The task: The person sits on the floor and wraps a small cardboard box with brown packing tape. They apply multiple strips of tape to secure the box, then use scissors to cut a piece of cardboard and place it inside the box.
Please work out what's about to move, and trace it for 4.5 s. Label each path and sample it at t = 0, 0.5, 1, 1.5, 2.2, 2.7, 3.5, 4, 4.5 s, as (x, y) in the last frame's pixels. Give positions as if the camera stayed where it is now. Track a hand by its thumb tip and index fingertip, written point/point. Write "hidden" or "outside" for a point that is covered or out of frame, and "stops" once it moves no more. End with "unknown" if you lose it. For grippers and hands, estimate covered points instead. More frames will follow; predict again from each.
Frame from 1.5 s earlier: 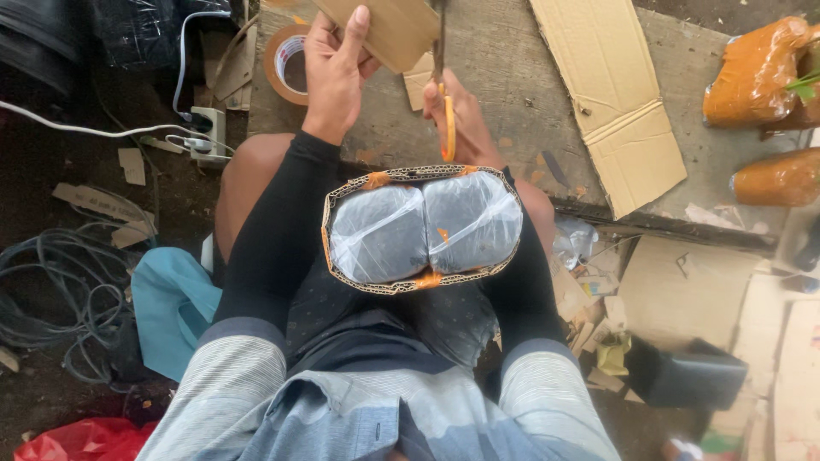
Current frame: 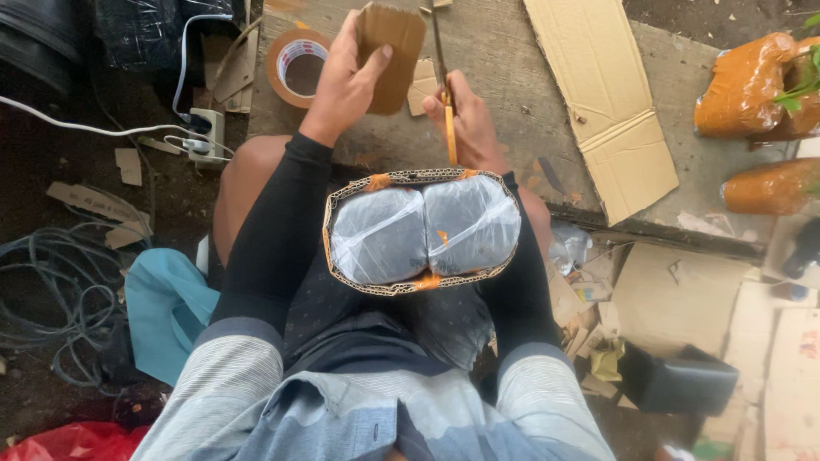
orange-handled scissors: (446, 92) (438, 91) (435, 97) (514, 69) (439, 97) (439, 97) (444, 81) (466, 112) (466, 112)
cardboard piece with trimmed corners: (391, 56) (387, 73) (382, 75) (417, 76) (361, 28) (361, 28) (366, 26) (393, 121) (424, 230)
left hand: (393, 44)/(387, 18) (405, 48)/(381, 40) (398, 46)/(380, 40) (425, 91)/(405, 59) (376, 35)/(379, 18) (376, 38)/(379, 21) (366, 26)/(373, 17) unknown
right hand: (423, 100)/(442, 103) (404, 112)/(444, 92) (410, 107)/(445, 112) (458, 73)/(476, 71) (417, 101)/(434, 104) (420, 107)/(428, 107) (435, 88)/(454, 90) (504, 111)/(510, 101) (508, 224)/(474, 214)

